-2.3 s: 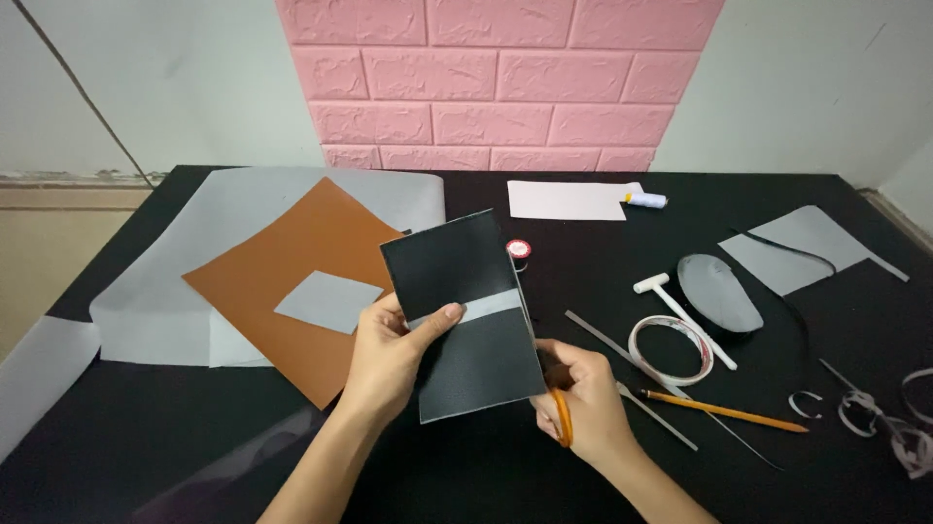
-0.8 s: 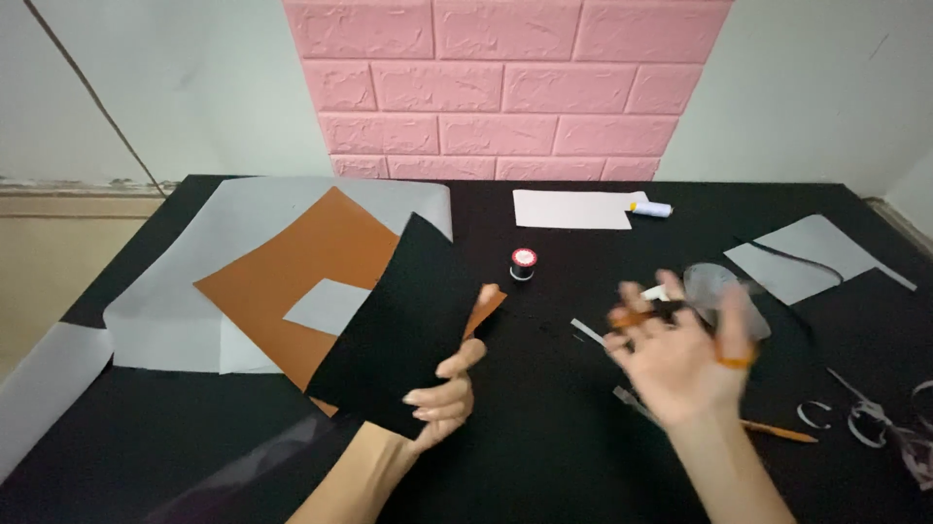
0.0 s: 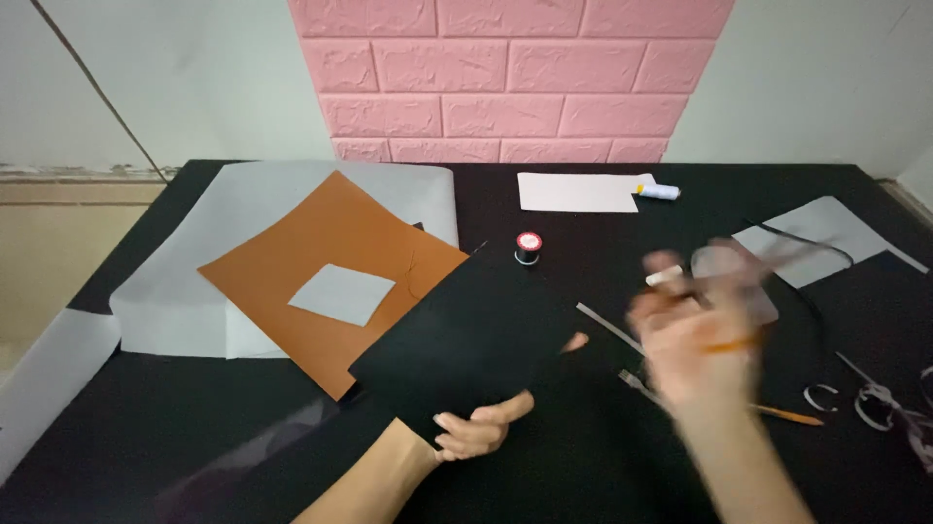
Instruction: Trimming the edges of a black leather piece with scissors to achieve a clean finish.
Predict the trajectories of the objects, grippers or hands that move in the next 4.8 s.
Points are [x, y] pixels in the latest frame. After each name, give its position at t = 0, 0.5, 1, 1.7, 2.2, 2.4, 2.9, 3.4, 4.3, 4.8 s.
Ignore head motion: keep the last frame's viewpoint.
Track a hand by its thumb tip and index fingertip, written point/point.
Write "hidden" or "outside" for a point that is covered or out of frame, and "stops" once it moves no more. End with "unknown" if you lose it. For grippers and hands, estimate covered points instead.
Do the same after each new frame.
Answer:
black leather piece with grey stripe: [466, 346] [446, 330] [530, 361] [578, 297] [522, 325] [534, 388] [536, 388] [500, 352] [510, 362] [512, 360]
orange-handled scissors: [723, 291] [800, 275] [696, 282] [689, 302] [702, 290] [681, 295] [630, 316] [604, 318] [567, 357] [568, 356]
left hand: [488, 385]/[480, 401] [486, 379]/[475, 393] [504, 315]/[504, 282] [530, 340]/[522, 337] [465, 297]/[464, 287] [502, 333]/[501, 315] [494, 322]/[517, 312] [484, 305]/[481, 320] [493, 314]/[493, 328] [493, 314]/[496, 326]
right hand: [720, 281]/[709, 262] [814, 251]/[871, 253] [688, 287]/[636, 251] [616, 304]/[640, 283] [723, 291]/[647, 268] [629, 338]/[616, 282] [560, 350]/[573, 325] [569, 336]/[577, 319] [538, 375]/[531, 329] [540, 373]/[534, 327]

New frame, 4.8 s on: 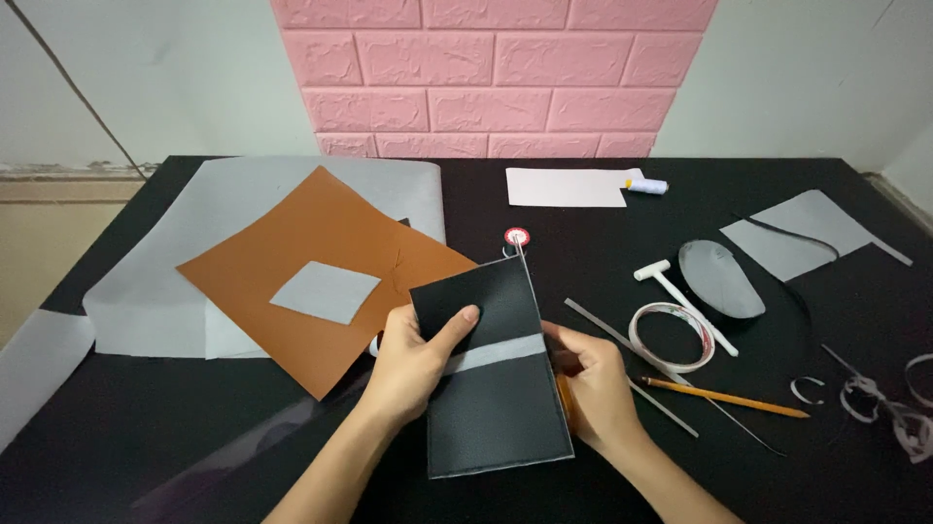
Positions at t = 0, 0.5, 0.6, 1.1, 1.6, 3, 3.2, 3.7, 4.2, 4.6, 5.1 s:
black leather piece with grey stripe: [493, 357] [490, 354] [489, 355] [482, 373] [487, 387] [391, 281] stops
orange-handled scissors: [551, 352] [550, 351] [549, 351] [785, 305] [591, 312] [518, 350] stops
left hand: [474, 310]/[477, 322] [472, 307]/[472, 325] [471, 307]/[471, 322] [482, 317]/[479, 299] [447, 304]/[496, 323] [450, 292]/[474, 316] stops
right hand: [523, 370]/[517, 323] [526, 368]/[519, 321] [526, 372]/[521, 320] [789, 270]/[752, 266] [537, 351]/[551, 324] [491, 371]/[492, 357] stops

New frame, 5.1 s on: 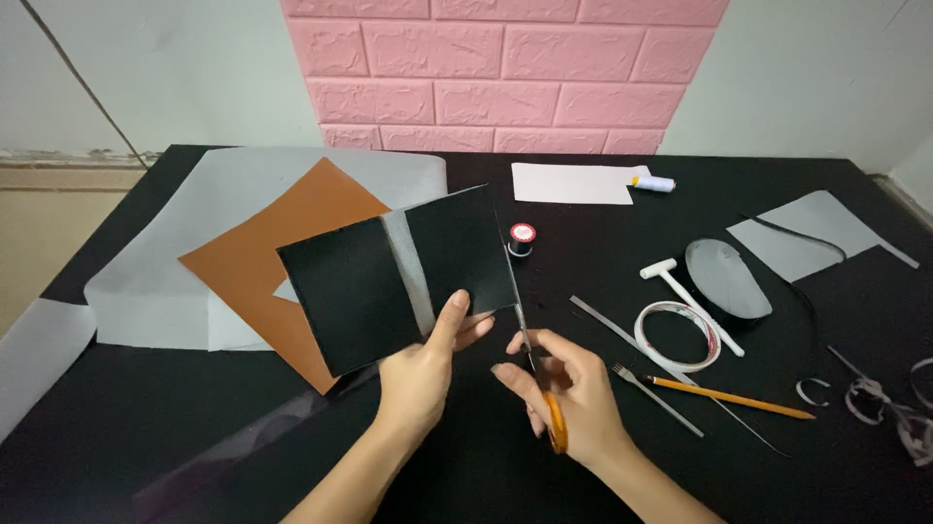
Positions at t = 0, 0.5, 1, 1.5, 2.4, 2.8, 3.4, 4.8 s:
black leather piece with grey stripe: [404, 277] [401, 276] [401, 276] [418, 282] [419, 283] [425, 285] [436, 290] [479, 296]
orange-handled scissors: [529, 346] [527, 343] [527, 344] [535, 347] [533, 343] [538, 347] [544, 347] [711, 296]
left hand: [466, 293]/[485, 315] [464, 291]/[487, 314] [464, 289]/[484, 314] [476, 299]/[496, 325] [478, 301]/[496, 325] [480, 305]/[492, 321] [489, 311]/[500, 327] [484, 322]/[476, 295]
right hand: [498, 368]/[506, 356] [496, 366]/[506, 360] [497, 367]/[506, 359] [504, 360]/[510, 353] [500, 361]/[510, 358] [509, 358]/[507, 351] [517, 351]/[507, 344] [735, 274]/[679, 262]

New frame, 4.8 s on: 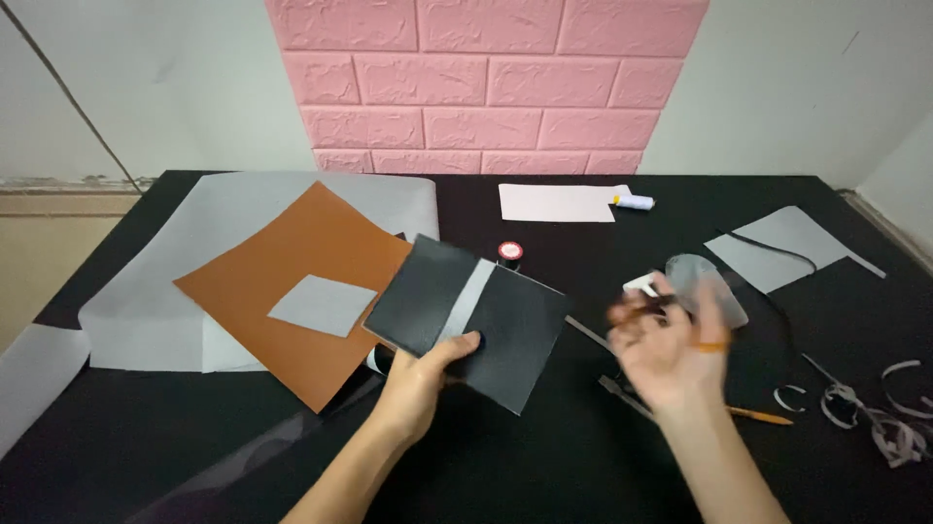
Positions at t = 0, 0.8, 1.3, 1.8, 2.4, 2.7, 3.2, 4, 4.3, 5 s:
black leather piece with grey stripe: [466, 313] [472, 316] [401, 276] [404, 277] [404, 275] [402, 273] [400, 272] [424, 287] stops
orange-handled scissors: [685, 309] [591, 317] [525, 361] [524, 360] [522, 358] [520, 355] [519, 352] [528, 363] stops
left hand: [471, 338]/[463, 312] [478, 336]/[461, 298] [416, 295]/[385, 254] [417, 295]/[385, 250] [416, 294]/[384, 252] [414, 294]/[381, 250] [413, 291]/[377, 246] [433, 307]/[404, 262] stops
right hand: [705, 288]/[655, 277] [551, 336]/[551, 293] [509, 393]/[489, 365] [507, 391]/[491, 369] [507, 385]/[493, 368] [505, 384]/[496, 375] [505, 383]/[498, 373] [504, 383]/[492, 367] [506, 383]/[491, 363] [505, 378]/[491, 354]

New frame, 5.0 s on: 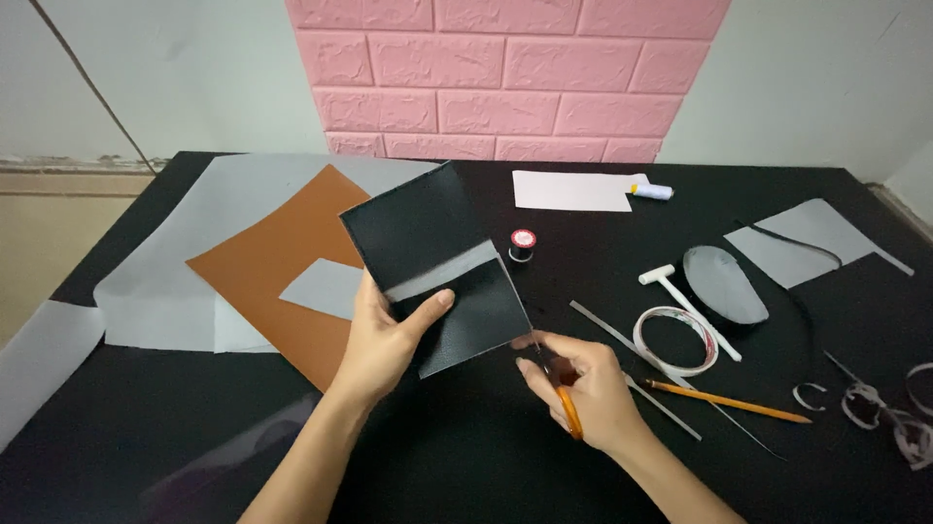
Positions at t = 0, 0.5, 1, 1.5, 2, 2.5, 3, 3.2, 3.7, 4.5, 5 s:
black leather piece with grey stripe: [439, 271] [438, 270] [451, 280] [450, 278] [449, 278] [449, 280] [451, 281] [454, 283] [453, 282] [456, 285] [468, 296]
orange-handled scissors: [539, 348] [537, 349] [542, 349] [541, 348] [539, 350] [544, 333] [821, 306] [689, 287] [542, 353] stops
left hand: [446, 290]/[417, 243] [446, 289]/[414, 244] [459, 302]/[432, 253] [459, 300]/[430, 252] [457, 298]/[428, 247] [455, 300]/[426, 245] [456, 304]/[429, 251] [462, 305]/[429, 246] [459, 302]/[424, 238] [463, 305]/[429, 241] [475, 315]/[438, 240]
right hand: [518, 364]/[504, 340] [515, 365]/[504, 352] [517, 364]/[504, 349] [518, 362]/[503, 351] [520, 369]/[506, 339] [526, 366]/[521, 333] [823, 275]/[798, 275] [655, 289]/[649, 273] [509, 367]/[502, 355] [512, 368]/[504, 355] [517, 372]/[510, 358]

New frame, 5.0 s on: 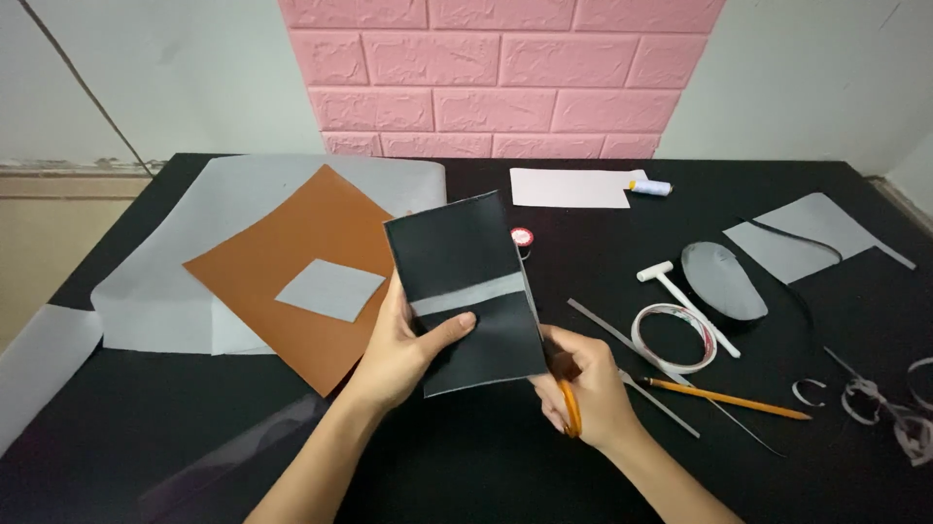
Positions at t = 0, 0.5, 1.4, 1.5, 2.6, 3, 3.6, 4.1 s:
black leather piece with grey stripe: [465, 294] [467, 294] [467, 292] [466, 294] [478, 298] [477, 299] [491, 316] [513, 337]
orange-handled scissors: [547, 351] [548, 352] [547, 351] [547, 351] [552, 348] [549, 343] [622, 284] [634, 279]
left hand: [472, 314]/[434, 238] [472, 315]/[443, 249] [473, 311]/[445, 247] [472, 312]/[440, 244] [481, 318]/[458, 260] [481, 318]/[456, 260] [494, 333]/[473, 263] [476, 316]/[486, 321]
right hand: [515, 370]/[508, 356] [514, 369]/[508, 356] [518, 364]/[508, 346] [517, 367]/[509, 340] [523, 369]/[514, 347] [526, 371]/[515, 350] [564, 311]/[583, 267] [584, 309]/[592, 271]

